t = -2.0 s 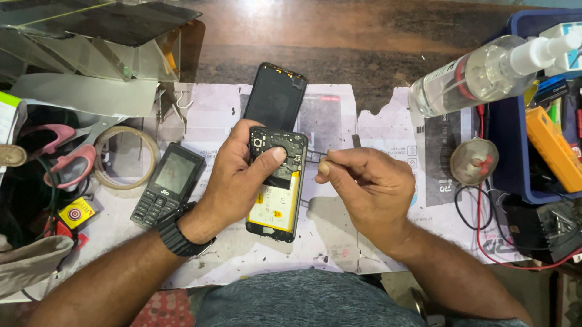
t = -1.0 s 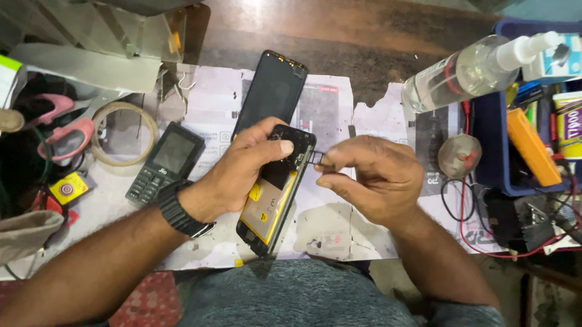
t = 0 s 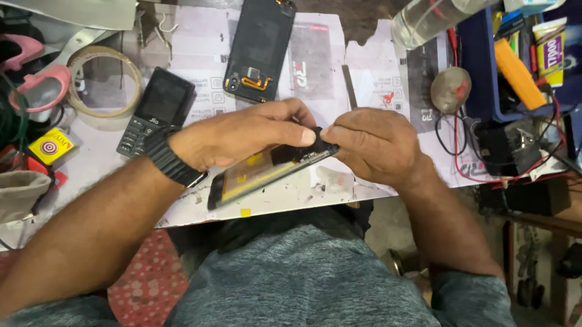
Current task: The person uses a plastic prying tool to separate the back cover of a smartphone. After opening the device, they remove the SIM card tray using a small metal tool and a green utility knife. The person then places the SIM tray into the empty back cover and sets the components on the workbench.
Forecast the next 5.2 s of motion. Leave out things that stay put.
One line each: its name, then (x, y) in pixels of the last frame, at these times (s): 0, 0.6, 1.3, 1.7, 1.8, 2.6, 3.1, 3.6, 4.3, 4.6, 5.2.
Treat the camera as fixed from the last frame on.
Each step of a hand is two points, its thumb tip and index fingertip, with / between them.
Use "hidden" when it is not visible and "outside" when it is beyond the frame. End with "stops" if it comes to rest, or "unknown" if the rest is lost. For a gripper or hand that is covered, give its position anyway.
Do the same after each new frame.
opened smartphone body with yellow-edged battery: (273, 170) (276, 163) (272, 164) (271, 167) (271, 167) (271, 164) (271, 164) (270, 149) (278, 141) (279, 134) (270, 132)
small black SIM card tray: hidden hidden hidden hidden hidden hidden hidden (332, 142) (337, 128) stops
left hand: (308, 141)/(316, 133) (291, 182)/(305, 134) (287, 181)/(300, 136) (286, 184)/(300, 139) (287, 183)/(301, 139) (289, 177)/(299, 144) (288, 175)/(296, 141) (291, 156)/(295, 125) (299, 147)/(305, 114) (300, 142)/(312, 118) (289, 138)/(302, 116)
right hand: (326, 144)/(327, 130) (331, 146)/(332, 136) (329, 145)/(326, 137) (328, 146)/(325, 140) (327, 146)/(325, 140) (321, 155)/(327, 140) (322, 150)/(328, 137) (348, 135)/(349, 126) (352, 132)/(359, 126) (355, 131)/(362, 125) (361, 141)/(373, 135)

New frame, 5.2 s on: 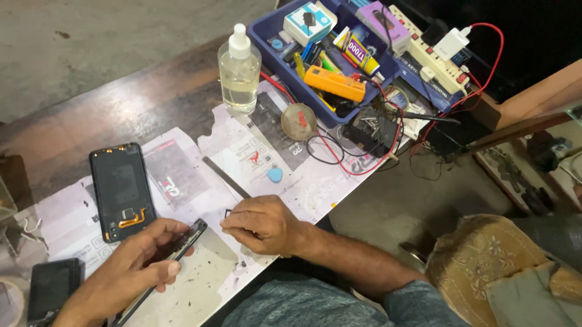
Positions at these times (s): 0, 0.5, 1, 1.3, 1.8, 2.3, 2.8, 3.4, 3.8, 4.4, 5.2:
opened smartphone body with yellow-edged battery: (162, 272) (163, 271) (162, 271) (163, 271) (159, 273) (160, 276) (155, 262) (162, 253) (165, 259) (172, 265) (171, 264)
green utility knife: hidden hidden hidden (341, 62) (311, 64) (313, 46) (237, 218) (270, 197) (257, 219) (257, 231) (251, 221)
left hand: (177, 266)/(188, 235) (176, 267)/(188, 234) (176, 266)/(185, 236) (178, 266)/(186, 236) (175, 267)/(185, 236) (176, 270)/(190, 242) (168, 260)/(168, 226) (170, 258)/(167, 195) (172, 261)/(172, 197) (181, 262)/(180, 208) (182, 260)/(177, 207)
right hand: (227, 228)/(225, 222) (324, 84)/(319, 77) (334, 73)/(343, 70) (342, 51)/(343, 54) (320, 75)/(319, 67) (322, 54)/(325, 44) (249, 228)/(236, 219) (274, 204)/(266, 215) (267, 220)/(248, 196) (232, 227)/(225, 211) (224, 222)/(220, 208)

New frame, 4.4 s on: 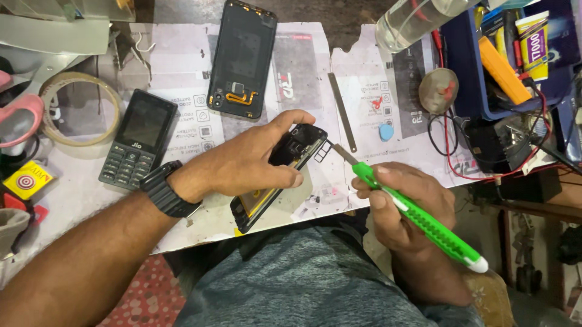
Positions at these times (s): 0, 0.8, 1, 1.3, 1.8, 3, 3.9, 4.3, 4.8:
green utility knife: (412, 213) (399, 195) (393, 197) (409, 192) (410, 189) (410, 164) (406, 175) (405, 181) (413, 180)
right hand: (379, 189)/(384, 170) (364, 175)/(370, 159) (357, 179)/(365, 161) (372, 178)/(374, 162) (371, 174)/(373, 159) (384, 160)/(373, 154) (375, 163)/(371, 155) (366, 162)/(370, 152) (377, 160)/(379, 151)

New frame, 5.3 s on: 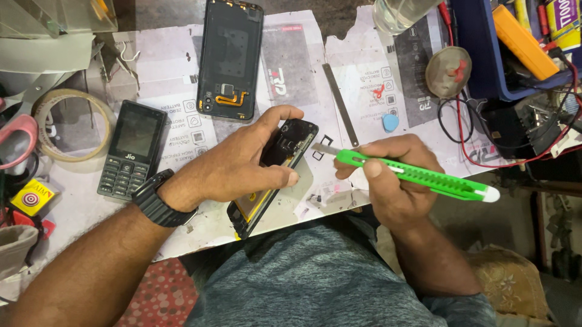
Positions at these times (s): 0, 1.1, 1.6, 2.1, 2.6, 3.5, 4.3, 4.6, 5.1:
opened smartphone body with yellow-edged battery: (272, 177) (273, 179) (282, 179) (283, 175) (285, 172) stops
green utility knife: (411, 174) (400, 178) (396, 174) (389, 176) (387, 174) (383, 171) (383, 165) (381, 163) (375, 163)
left hand: (293, 180)/(299, 116) (294, 179)/(295, 115) (304, 189)/(293, 113) (304, 185)/(286, 109) (307, 180)/(284, 104) (309, 177)/(283, 102) (306, 173)/(281, 102) stops
right hand: (371, 159)/(370, 149) (355, 160)/(357, 151) (357, 168)/(348, 146) (345, 166)/(344, 152) (342, 158)/(344, 145) (337, 155)/(341, 143) (330, 150)/(333, 139) (354, 158)/(344, 139) (377, 161)/(363, 149)

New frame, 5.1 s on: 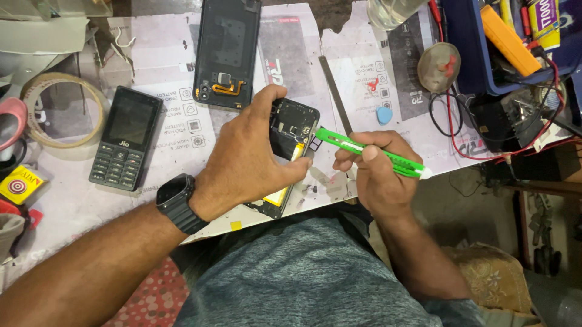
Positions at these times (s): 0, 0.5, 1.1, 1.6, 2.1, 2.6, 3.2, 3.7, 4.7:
green utility knife: (371, 152) (371, 149) (369, 158) (373, 149) (374, 155) (378, 149) (378, 150) (391, 160) (409, 159)
left hand: (305, 160)/(279, 88) (304, 160)/(280, 89) (304, 157)/(277, 90) (303, 159)/(280, 91) (303, 157)/(279, 90) (302, 158)/(281, 91) (303, 158)/(281, 90) (300, 161)/(282, 93) (301, 164)/(287, 97)
right hand: (373, 150)/(360, 139) (374, 145)/(363, 135) (368, 152)/(357, 143) (373, 144)/(362, 136) (373, 149)/(362, 140) (377, 145)/(367, 136) (377, 147)/(367, 138) (394, 155)/(383, 149) (415, 157)/(403, 151)

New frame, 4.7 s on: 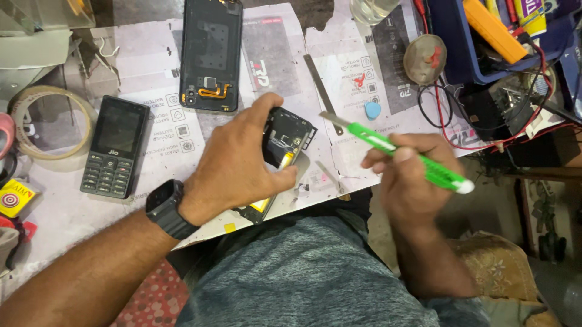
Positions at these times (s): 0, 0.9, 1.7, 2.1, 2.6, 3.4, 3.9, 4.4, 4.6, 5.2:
opened smartphone body with yellow-edged battery: (276, 164) (263, 161) (263, 166) (264, 165) (270, 163) stops
green utility knife: (400, 154) (409, 114) stops
right hand: (407, 151)/(395, 146) (326, 139)/(309, 136) (321, 147)/(322, 137) (315, 139)/(313, 134) (317, 139)/(314, 139) (319, 139)/(314, 136) (320, 137)/(315, 134) (319, 133)/(315, 129) (320, 134)/(315, 130) (319, 139)/(315, 135)

